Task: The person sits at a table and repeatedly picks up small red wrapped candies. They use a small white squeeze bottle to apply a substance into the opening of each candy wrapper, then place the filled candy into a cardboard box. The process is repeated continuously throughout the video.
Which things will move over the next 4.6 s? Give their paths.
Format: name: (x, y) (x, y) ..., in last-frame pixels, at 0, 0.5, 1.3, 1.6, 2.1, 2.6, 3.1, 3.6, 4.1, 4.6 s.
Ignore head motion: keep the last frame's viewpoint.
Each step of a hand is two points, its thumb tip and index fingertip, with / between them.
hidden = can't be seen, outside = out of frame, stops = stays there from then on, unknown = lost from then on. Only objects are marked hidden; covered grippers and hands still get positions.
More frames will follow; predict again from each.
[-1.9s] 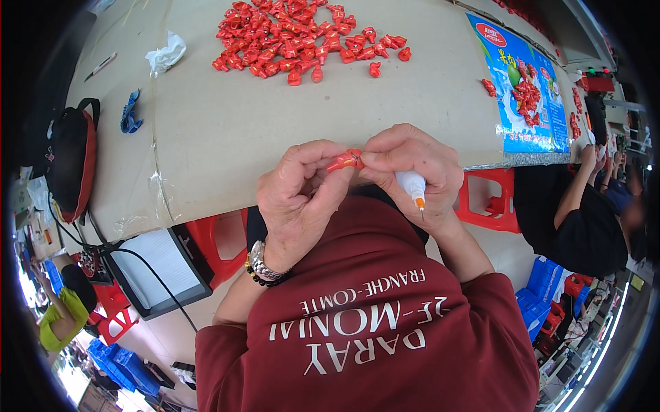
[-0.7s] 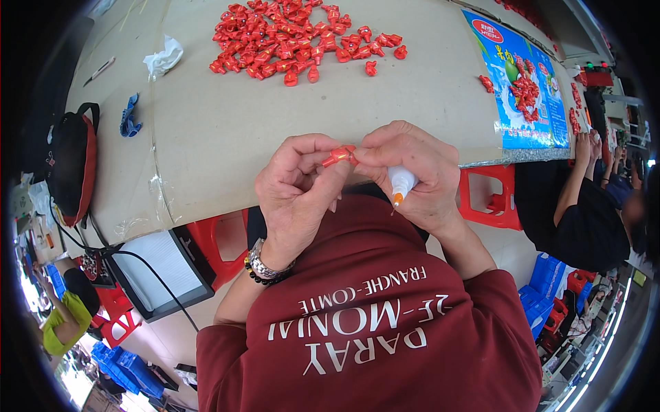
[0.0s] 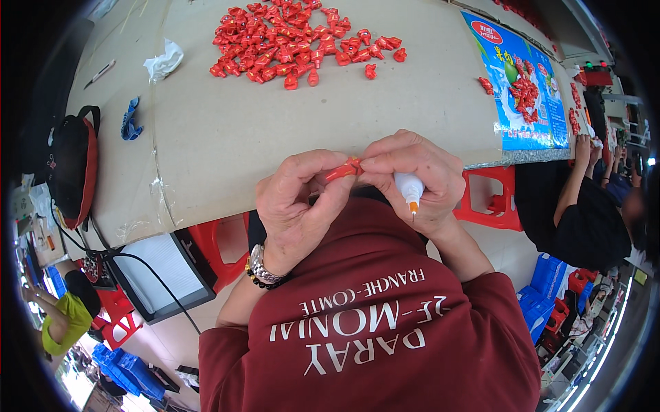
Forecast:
white squeeze bottle with orange tip: (409, 188) (405, 193) (493, 103) (488, 106) (419, 115) (401, 146) (390, 151) (399, 154) (393, 164) (397, 160)
joined red candy-like piece: (344, 169) (341, 168) (465, 94) stops
tapered red candy-like piece: (313, 77) (313, 77) (313, 77) (310, 78) (324, 125) (316, 143) (317, 148) (312, 148) stops
left hand: (340, 177)/(335, 158) (343, 175)/(329, 151) (309, 93)/(304, 69) (309, 86)/(303, 75) (306, 125)/(317, 112) (304, 145)/(319, 138) (306, 148)/(320, 139) (304, 153)/(308, 135) (308, 155)/(311, 140) (310, 156)/(309, 139)
right hand: (362, 173)/(371, 164) (358, 172)/(368, 166) (479, 96)/(485, 91) (467, 98)/(473, 87) (415, 124)/(416, 95) (410, 154)/(419, 140) (395, 158)/(406, 147) (401, 163)/(418, 152) (393, 172)/(410, 161) (401, 169)/(417, 159)

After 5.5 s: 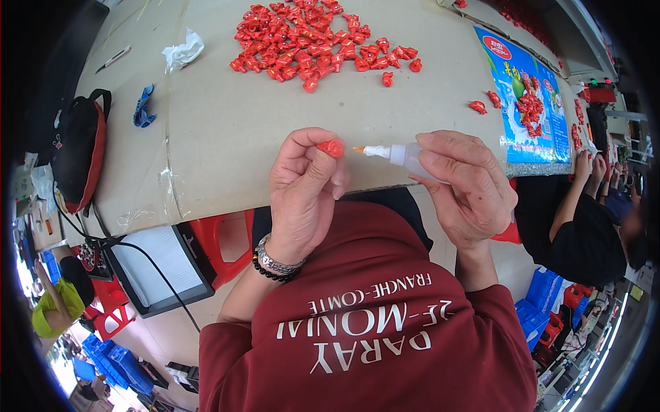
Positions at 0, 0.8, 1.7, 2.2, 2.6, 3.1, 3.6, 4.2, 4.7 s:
white squeeze bottle with orange tip: (412, 159) (464, 105) (417, 91) (412, 142) (411, 143) (410, 151) (408, 150) (405, 157) (406, 165)
tapered red candy-like piece: (331, 148) (329, 148) (334, 146) (344, 151) (350, 157) (354, 161) (354, 158) (350, 150) (355, 153)
small red candy-like piece: (388, 79) (388, 79) (388, 95) (358, 147) (359, 150) stops
left hand: (326, 153)/(329, 139) (318, 145)/(331, 137) (325, 147)/(335, 137) (338, 153)/(343, 141) (345, 160)/(346, 150) (348, 164)/(350, 155) (350, 161)/(351, 152) (331, 143)/(348, 147) (345, 153)/(350, 152)
right hand: (415, 166)/(431, 158) (446, 112)/(454, 92) (395, 96)/(397, 85) (366, 145)/(372, 134) (362, 153)/(372, 142) (359, 160)/(377, 150) (362, 154)/(370, 147) (366, 153)/(373, 143) (365, 161)/(376, 150)

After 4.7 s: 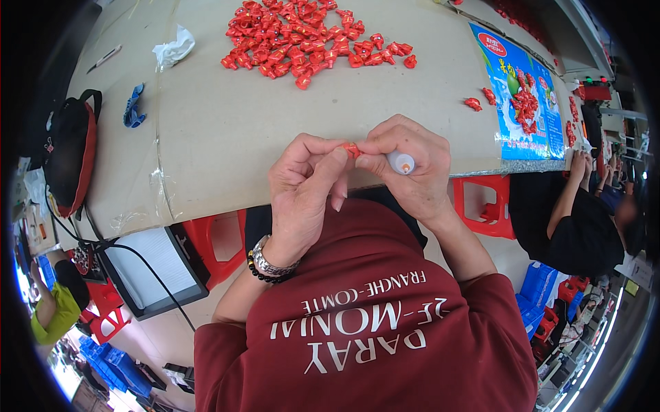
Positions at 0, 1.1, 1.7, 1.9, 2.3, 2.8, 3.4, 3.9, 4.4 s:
white squeeze bottle with orange tip: (401, 163) (399, 156) (402, 149) (403, 150) (402, 152) (400, 151) (398, 149) (398, 155) (439, 127)
tapered red candy-like piece: (349, 150) (350, 146) (344, 149) (343, 151) (344, 152) (342, 151) (341, 149) (341, 151) (388, 119)
small red candy-like piece: (357, 151) (360, 147) (360, 147) (361, 149) (361, 151) (358, 150) (355, 148) (356, 150) (403, 118)
left hand: (339, 151)/(344, 150) (338, 145)/(344, 144) (345, 156)/(340, 140) (344, 156)/(339, 141) (346, 157)/(342, 145) (345, 155)/(341, 144) (343, 154)/(341, 147) (343, 157)/(341, 147) (358, 162)/(342, 136)
right hand: (359, 159)/(371, 148) (360, 159)/(366, 144) (361, 154)/(368, 144) (363, 155)/(366, 146) (362, 159)/(367, 150) (360, 157)/(366, 150) (358, 154)/(364, 148) (357, 160)/(366, 150) (405, 125)/(407, 120)

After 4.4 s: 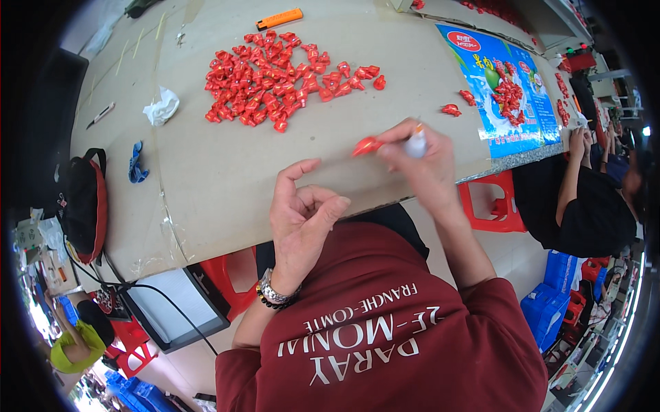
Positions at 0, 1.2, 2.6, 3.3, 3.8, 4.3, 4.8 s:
white squeeze bottle with orange tip: (416, 144) (355, 157) (276, 182) (280, 177) (272, 162) (265, 171) (256, 185)
tapered red candy-like piece: (363, 147) (436, 114) stops
small red candy-like piece: (376, 144) (444, 120) stops
handful of red candy-like pieces: hidden hidden hidden (464, 1) (342, 111) (354, 135) (354, 135)
left hand: (340, 194)/(323, 171) (350, 178)/(338, 147) (298, 181)/(271, 175) (301, 176)/(281, 163) (293, 161)/(277, 152) (283, 169)/(265, 159) (269, 182)/(248, 172)
right hand: (382, 149)/(384, 144) (335, 173)/(312, 141) outside outside (343, 136)/(339, 120) (389, 72)/(387, 53) (448, 4)/outside

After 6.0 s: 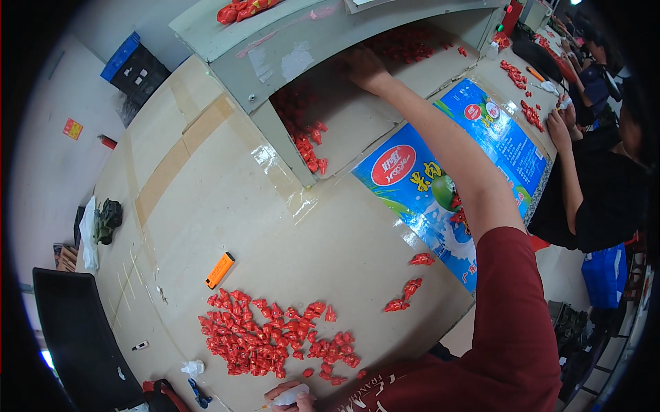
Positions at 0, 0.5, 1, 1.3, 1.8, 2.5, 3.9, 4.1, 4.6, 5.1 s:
right hand: (338, 73)/(328, 61) (282, 74)/(285, 70) (300, 70)/(293, 68) (305, 80)/(295, 80) (314, 82)/(305, 73) (338, 71)/(331, 60) (315, 90)/(308, 90) (310, 95)/(304, 93) (283, 78)/(273, 73) (267, 87)/(264, 85)

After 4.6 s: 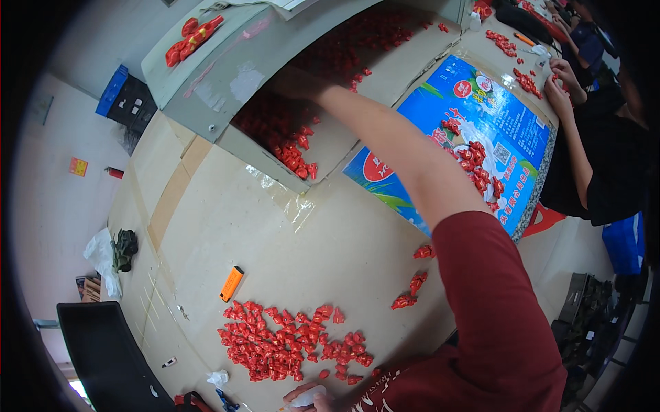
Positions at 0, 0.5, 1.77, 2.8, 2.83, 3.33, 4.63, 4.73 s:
white squeeze bottle with orange tip: (307, 397) (308, 398) (307, 399) (336, 387) (345, 386) (405, 363) (387, 371) (384, 372)
left hand: (317, 391)/(303, 388) (315, 394)/(301, 390) (316, 395)/(300, 392) (345, 387)/(327, 384) (355, 386)/(337, 383) (342, 385)/(329, 387) (358, 374)/(354, 374) (355, 377)/(350, 375)
right hand: (269, 87)/(258, 84) (254, 99)/(251, 97) (227, 108)/(227, 110) (356, 399)/(335, 377) outside/(335, 395) (401, 370)/(389, 349) (385, 379)/(366, 352) (380, 381)/(360, 351)

